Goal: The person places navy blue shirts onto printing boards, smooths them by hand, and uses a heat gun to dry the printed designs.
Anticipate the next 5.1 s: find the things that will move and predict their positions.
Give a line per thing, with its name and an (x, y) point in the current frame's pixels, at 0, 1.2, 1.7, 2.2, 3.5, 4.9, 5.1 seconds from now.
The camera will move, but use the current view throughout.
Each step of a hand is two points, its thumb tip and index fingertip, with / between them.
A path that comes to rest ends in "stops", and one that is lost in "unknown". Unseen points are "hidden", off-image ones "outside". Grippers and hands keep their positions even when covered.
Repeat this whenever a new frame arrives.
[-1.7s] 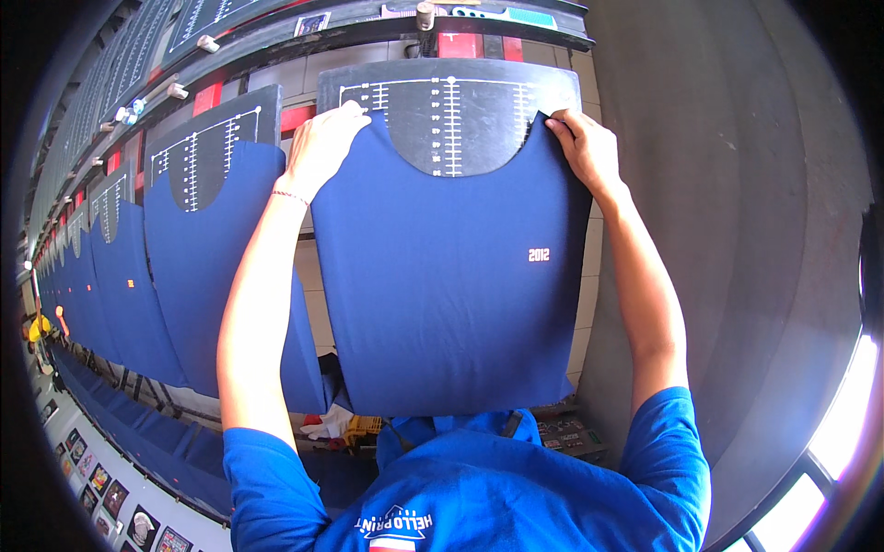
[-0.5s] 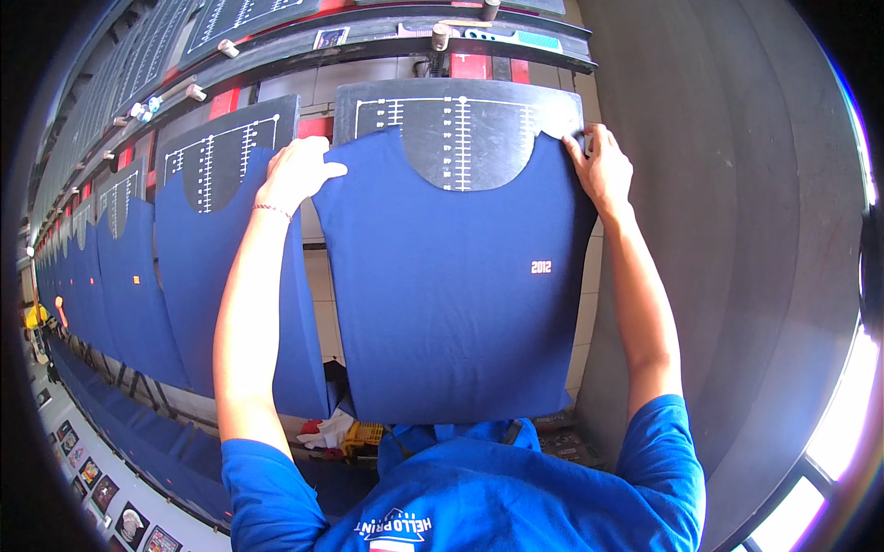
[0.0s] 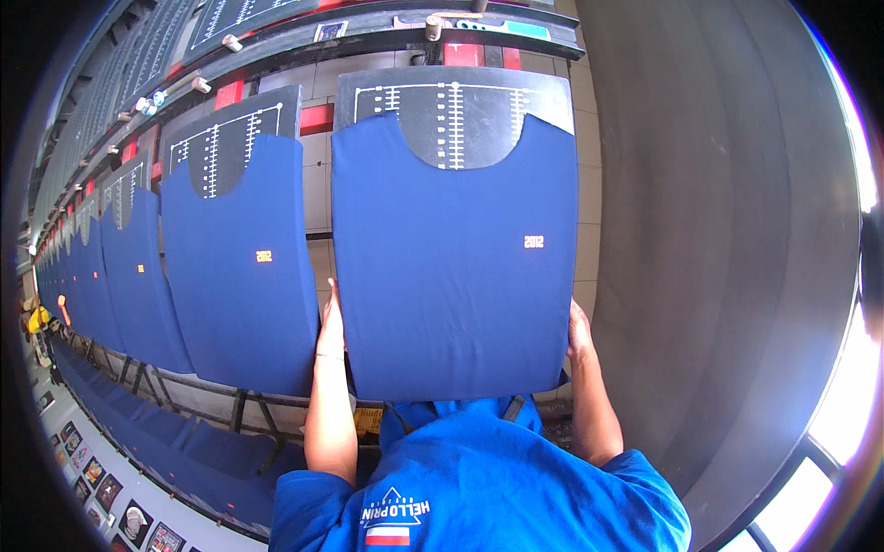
left hand: (326, 275)/(351, 278) (344, 323)/(351, 318) (345, 379)/(337, 363) (405, 251)/(370, 216) (244, 417)/(237, 403) (108, 397)/(111, 395) (95, 377)/(97, 373)
right hand: (574, 289)/(550, 288) (410, 356)/(390, 313) (345, 297)/(328, 244) (455, 358)/(439, 312) (307, 422)/(306, 400) (105, 372)/(111, 364) (92, 352)/(96, 347)

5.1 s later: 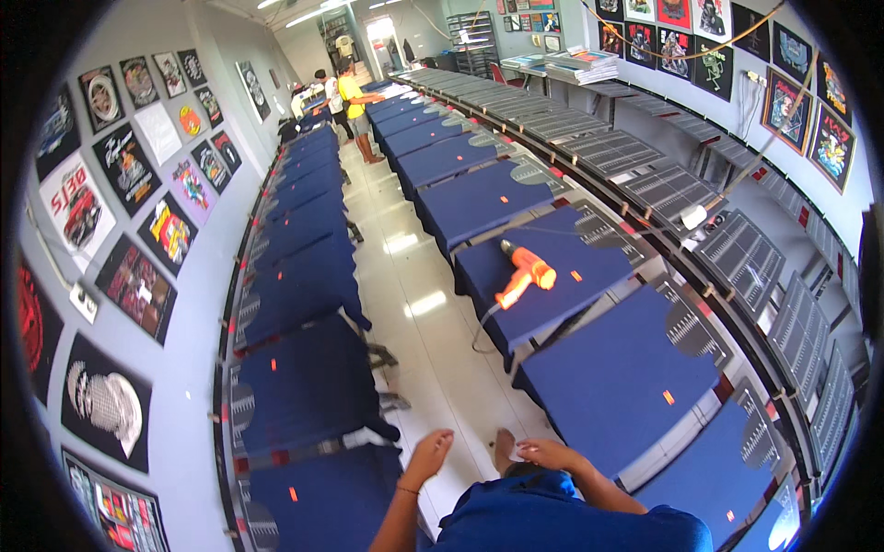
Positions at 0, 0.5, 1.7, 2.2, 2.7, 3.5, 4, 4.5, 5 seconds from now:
orange heat gun: (529, 270) (534, 267) (581, 304) (563, 231) (557, 181) (576, 206) stops
power cord with white socket: (693, 217) (693, 217) (698, 212) (555, 118) (485, 110) (506, 135) (506, 134) (508, 143) hidden
left hand: (453, 438)/(453, 434) (410, 345)/(413, 349) (557, 248)/(565, 232) (440, 185)/(441, 187) (398, 179)/(399, 181) (432, 208)/(428, 201) (439, 209)/(427, 200) (440, 208)/(428, 199) unknown
right hand: (523, 443)/(521, 436) (532, 293)/(532, 297) (560, 340)/(568, 348) (532, 258)/(544, 262) (545, 215)/(555, 228) (568, 245)/(569, 255) stops

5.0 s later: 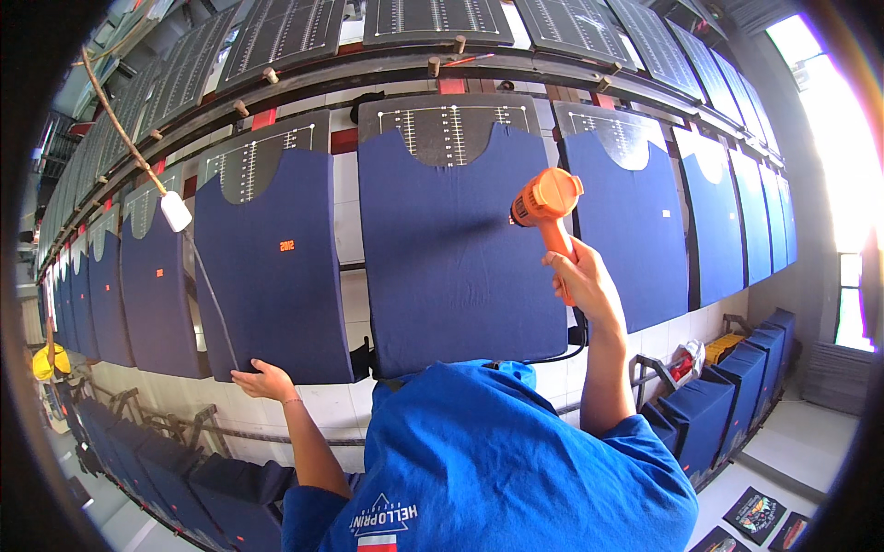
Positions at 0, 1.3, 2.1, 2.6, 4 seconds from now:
orange heat gun: (547, 206) (534, 211) (254, 232) (261, 233) (277, 234)
power cord with white socket: hidden (166, 270) (159, 254) (136, 266) (144, 258)
right hand: (553, 253)/(551, 257) (533, 255)/(529, 254) (257, 276)/(268, 276) (263, 281)/(273, 280) (276, 281)/(289, 276)

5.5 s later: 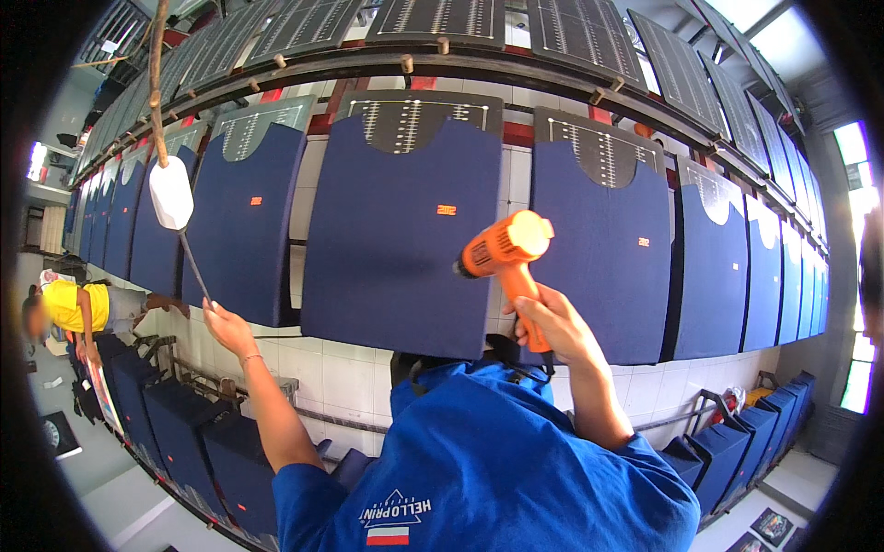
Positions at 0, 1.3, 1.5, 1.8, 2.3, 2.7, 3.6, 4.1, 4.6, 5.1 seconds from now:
orange heat gun: (508, 253) (455, 182) (455, 184) (454, 185) (469, 189) (461, 189) (226, 177) (228, 177) (229, 179) (238, 182)
power cord with white socket: (171, 193) (235, 208) (221, 214) (227, 208) (226, 205) (214, 213) (106, 211) (152, 192) (142, 193) (125, 241)
left hand: (215, 302)/(207, 299) (222, 299)/(212, 305) (223, 299)/(212, 306) (222, 299)/(212, 305) (224, 295)/(214, 302) (202, 303)/(198, 304) (122, 272)/(125, 278) (131, 256)/(131, 254) (124, 274)/(124, 274) (123, 314)/(124, 315)
right hand: (522, 297)/(512, 296) (451, 228)/(453, 231) (450, 229)/(453, 232) (451, 231)/(453, 233) (467, 237)/(467, 241) (455, 232)/(456, 236) (218, 209)/(231, 211) (219, 212)/(230, 212) (222, 214)/(232, 215) (231, 217)/(241, 219)

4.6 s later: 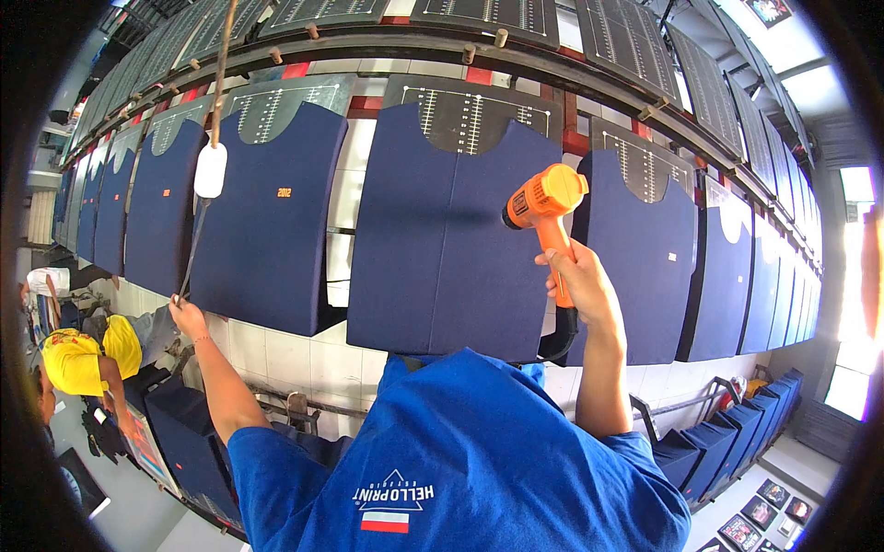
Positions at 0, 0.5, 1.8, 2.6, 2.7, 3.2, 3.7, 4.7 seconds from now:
orange heat gun: (546, 203) (569, 214) (254, 162) (255, 162) (255, 163) (255, 165) (266, 168) (243, 182)
power cord with white socket: (210, 171) (187, 249) (91, 190) (149, 177) (155, 162) (160, 156) (160, 124) (160, 124)
left hand: (177, 295)/(173, 294) (185, 357)/(182, 355) (103, 279)/(103, 276) (133, 252)/(132, 250) (134, 248)/(133, 247) (134, 241)/(125, 240) (200, 268)/(194, 256) (309, 346)/(322, 347)
right hand: (551, 252)/(544, 251) (566, 259)/(559, 259) (253, 198)/(268, 200) (249, 205)/(264, 206) (248, 204)/(264, 206) (250, 209)/(267, 210) (263, 212)/(277, 210) (252, 228)/(253, 216)

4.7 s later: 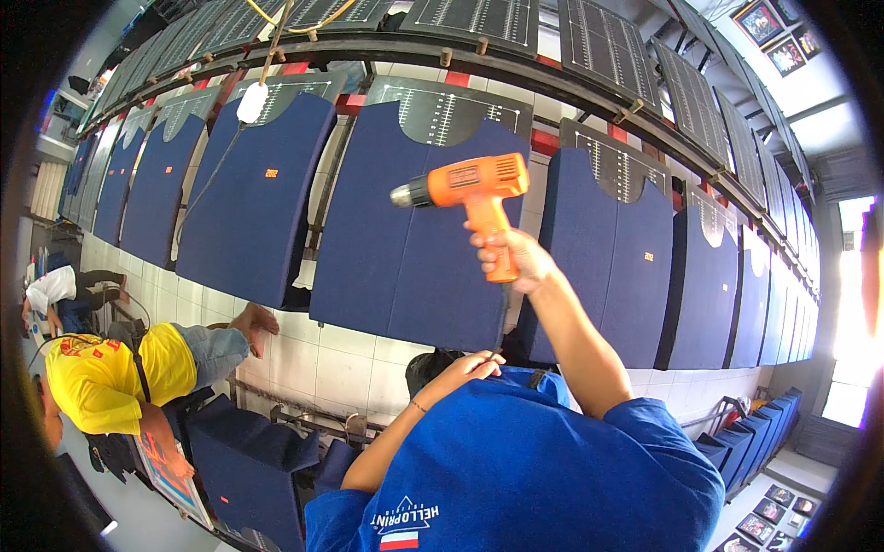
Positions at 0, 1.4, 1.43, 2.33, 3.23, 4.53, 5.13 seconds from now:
orange heat gun: (474, 188) (455, 181) stops
left hand: (493, 365)/(499, 365) (520, 293)/(503, 278) (520, 292)/(503, 278) (730, 284)/(729, 272) (760, 338)/(763, 326) (769, 352)/(765, 347) (746, 338)/(734, 334)
right hand: (488, 240)/(469, 226) (653, 377)/(644, 372) (660, 380)/(652, 375) (738, 408)/(733, 404) (770, 372)/(766, 370) (786, 334)/(787, 330) (771, 352)/(760, 347)

